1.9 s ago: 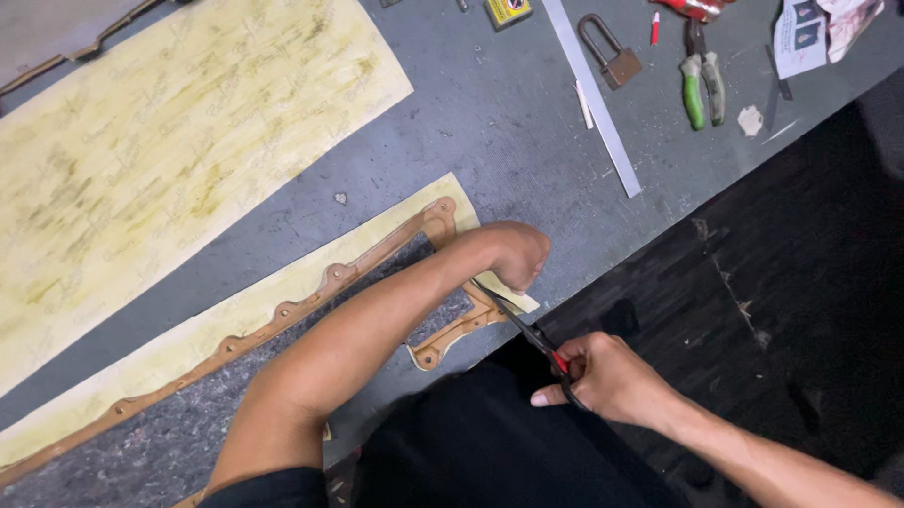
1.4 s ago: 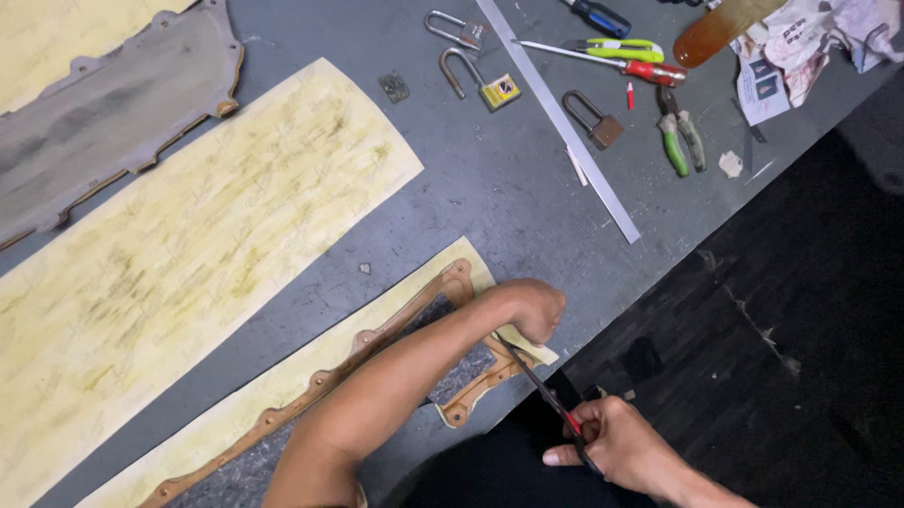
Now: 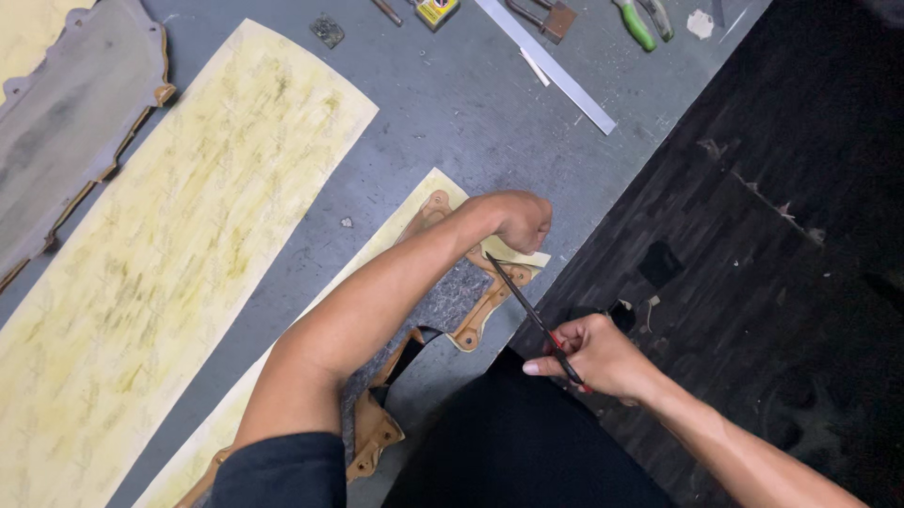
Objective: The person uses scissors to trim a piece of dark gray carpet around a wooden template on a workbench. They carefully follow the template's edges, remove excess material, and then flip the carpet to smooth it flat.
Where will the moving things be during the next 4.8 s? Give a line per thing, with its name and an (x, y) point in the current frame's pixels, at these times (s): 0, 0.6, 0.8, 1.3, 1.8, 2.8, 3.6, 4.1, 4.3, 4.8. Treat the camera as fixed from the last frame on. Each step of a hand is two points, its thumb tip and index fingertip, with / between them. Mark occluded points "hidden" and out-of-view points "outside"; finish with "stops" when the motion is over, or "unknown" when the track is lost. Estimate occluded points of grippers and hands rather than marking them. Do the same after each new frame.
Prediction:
red and black scissors: (538, 322) (522, 321) (524, 320) (535, 301) (546, 279) (550, 289) (540, 286) (528, 294) (532, 294) (548, 275)
gray carpet panel with wooden template and yellow backing: (353, 367) (357, 368) (357, 370) (357, 378) (349, 349) (294, 431) (291, 434) (290, 429) stops
left hand: (529, 243)/(532, 244) (524, 244)/(529, 244) (523, 244)/(529, 244) (506, 204)/(521, 201) (445, 227)/(458, 207) (443, 223)/(454, 185) (444, 220)/(453, 201) stops
right hand: (530, 368)/(549, 368) (510, 362)/(525, 363) (511, 363)/(527, 365) (536, 345)/(548, 336) (557, 324)/(564, 308) (567, 334)/(569, 317) (551, 336)/(568, 323) (532, 348)/(548, 331) (536, 348)/(547, 328) (570, 323)/(569, 292)

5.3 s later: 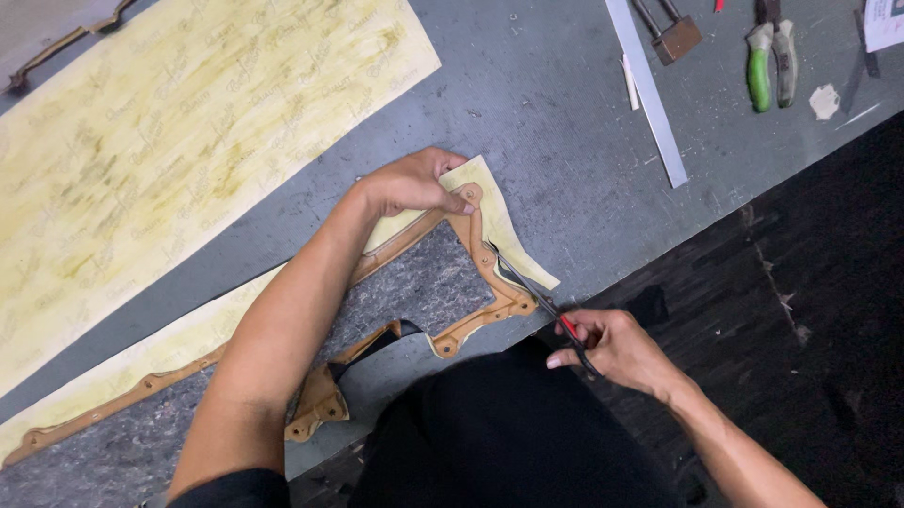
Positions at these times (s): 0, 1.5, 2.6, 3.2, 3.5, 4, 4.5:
red and black scissors: (551, 310) (630, 175) (527, 116) (479, 114) (473, 126) (455, 135) (494, 153)
gray carpet panel with wooden template and yellow backing: (247, 367) (258, 385) (289, 332) (299, 318) (301, 321) (301, 321) (275, 345)
curved yellow offcut: (511, 247) (511, 247) (482, 251) (478, 251) (478, 252) (480, 251) (526, 202)
left hand: (471, 213)/(483, 193) (497, 199)/(506, 153) (485, 217)/(490, 199) (485, 215)/(491, 198) (484, 216)/(490, 199) (486, 210)/(495, 196) (585, 196)/(564, 173)
right hand: (552, 362)/(557, 336) (695, 201)/(663, 181) (587, 113)/(561, 105) (536, 93)/(507, 93) (528, 109)/(501, 99) (508, 111)/(475, 107) (552, 128)/(502, 129)

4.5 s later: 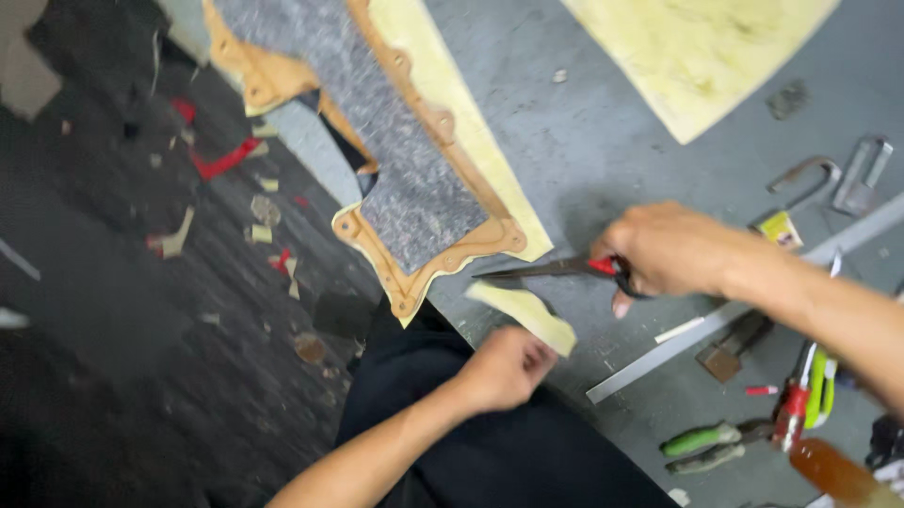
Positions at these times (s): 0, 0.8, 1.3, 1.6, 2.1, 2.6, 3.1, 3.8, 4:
red and black scissors: (572, 268) (445, 361) (397, 345) (396, 346) (394, 337) (388, 322) (388, 320) (400, 327) (405, 327)
gray carpet panel with wooden template and yellow backing: (339, 78) (211, 22) (213, 42) (218, 35) (224, 29) (216, 18) (220, 16) (241, 30) (240, 26)
curved yellow offcut: (527, 310) (539, 327) stops
left hand: (543, 365)/(559, 340) (491, 262)/(498, 251) (486, 271)/(487, 266) (487, 269)/(484, 262) (496, 264)/(500, 265) (484, 262)/(502, 265) (487, 262)/(504, 267) (490, 257)/(512, 264) (500, 253)/(518, 260)
right hand: (610, 317)/(595, 271) (401, 414)/(417, 394) (336, 364)/(351, 359) (338, 353)/(350, 353) (332, 341)/(345, 347) (331, 323)/(345, 324) (329, 317)/(341, 322) (344, 327)/(358, 336) (349, 329)/(363, 335)

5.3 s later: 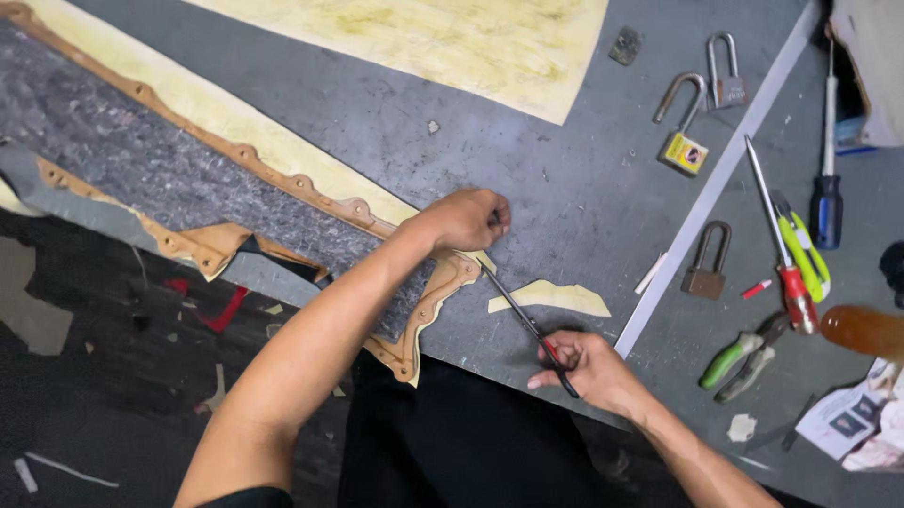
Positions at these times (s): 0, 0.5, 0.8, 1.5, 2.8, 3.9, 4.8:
red and black scissors: (534, 330) (534, 315) (535, 310) (539, 320) (574, 223) (462, 360) (430, 309)
gray carpet panel with wooden template and yellow backing: (191, 176) (179, 188) (186, 179) (184, 170) (219, 243) (70, 131) (192, 171)
left hand: (500, 234)/(504, 227) (277, 260)/(249, 249) (263, 255)/(259, 249) (256, 239)/(258, 231) (82, 332)/(93, 333) (304, 268)/(326, 288) (353, 302)/(370, 294)
right hand: (530, 386)/(541, 364) (545, 372)/(554, 348) (547, 367)/(553, 346) (554, 380)/(555, 356) (543, 271)/(556, 266) (438, 413)/(461, 395) (462, 355)/(457, 331)

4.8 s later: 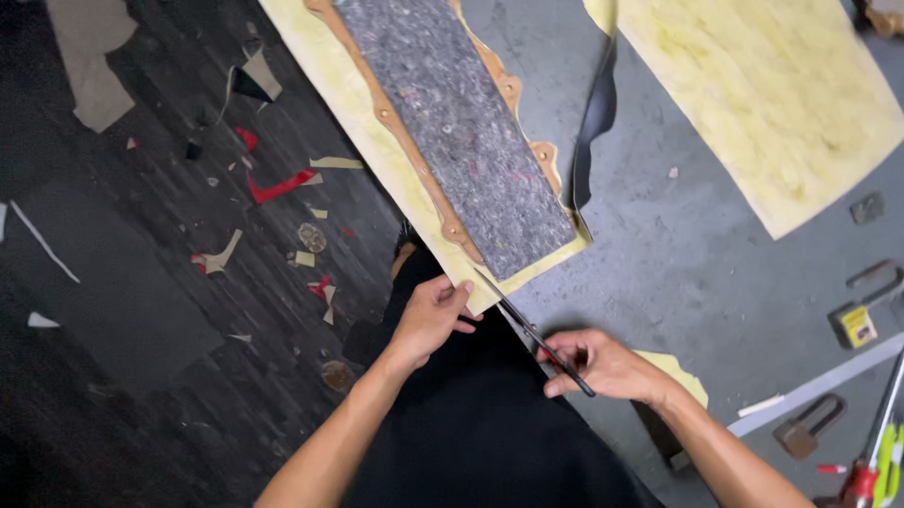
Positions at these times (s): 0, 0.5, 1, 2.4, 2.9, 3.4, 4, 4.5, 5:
red and black scissors: (534, 334) (540, 329) (530, 321) (521, 290) (497, 314) (497, 303) (490, 270) (476, 250) (477, 256)
gray carpet panel with wooden template and yellow backing: (431, 85) (436, 84) (444, 89) (434, 99) (465, 99) (467, 105) (448, 90) (438, 92) (424, 82)
left hand: (470, 283)/(480, 285) (474, 280)/(485, 278) (475, 285)/(488, 283) (464, 290)/(478, 286) (467, 295)/(478, 297) (467, 304)/(473, 305) (470, 306)/(479, 305) (453, 309)/(464, 292) (412, 193)/(421, 201)
right hand: (546, 393)/(543, 367) (550, 384)/(547, 363) (538, 372)/(536, 354) (531, 338)/(536, 317) (484, 364)/(494, 352) (483, 347)/(489, 333) (483, 307)/(487, 295) (467, 291)/(472, 281) (470, 302)/(478, 289)

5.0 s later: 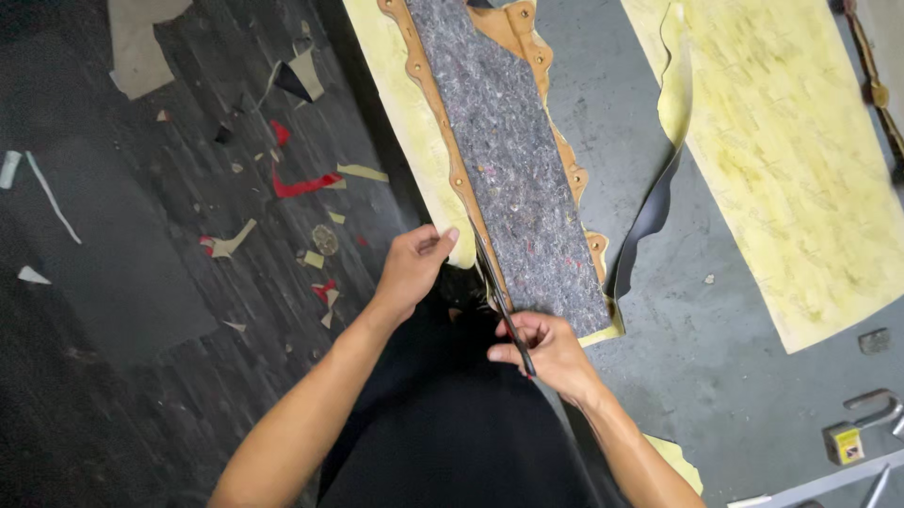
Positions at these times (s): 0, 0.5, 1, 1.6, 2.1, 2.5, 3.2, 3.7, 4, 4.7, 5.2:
red and black scissors: (504, 310) (498, 303) (504, 286) (490, 291) (494, 288) (483, 296) (488, 264) (493, 244) (491, 226) (487, 205) (486, 195)
gray carpet panel with wooden template and yellow backing: (487, 127) (465, 130) (467, 125) (481, 117) (486, 118) (488, 122) (492, 117) (492, 117) (489, 112) (480, 119) (484, 119)
left hand: (454, 235)/(460, 242) (448, 254)/(459, 256) (450, 253)/(463, 256) (452, 257)/(463, 258) (453, 258)/(461, 268) (451, 262)/(457, 272) (450, 262)/(461, 269) (454, 266)/(462, 274) (454, 267)/(464, 275) (454, 275)/(465, 279) (450, 279)/(463, 282)
right hand: (490, 355)/(498, 342) (492, 350)/(498, 334) (503, 335)/(510, 317) (472, 335)/(486, 325) (476, 334)/(494, 324) (460, 338)/(477, 330) (467, 297)/(474, 289) (477, 281)/(486, 273) (481, 268)/(488, 259) (481, 253)/(490, 242) (480, 239)/(494, 229)

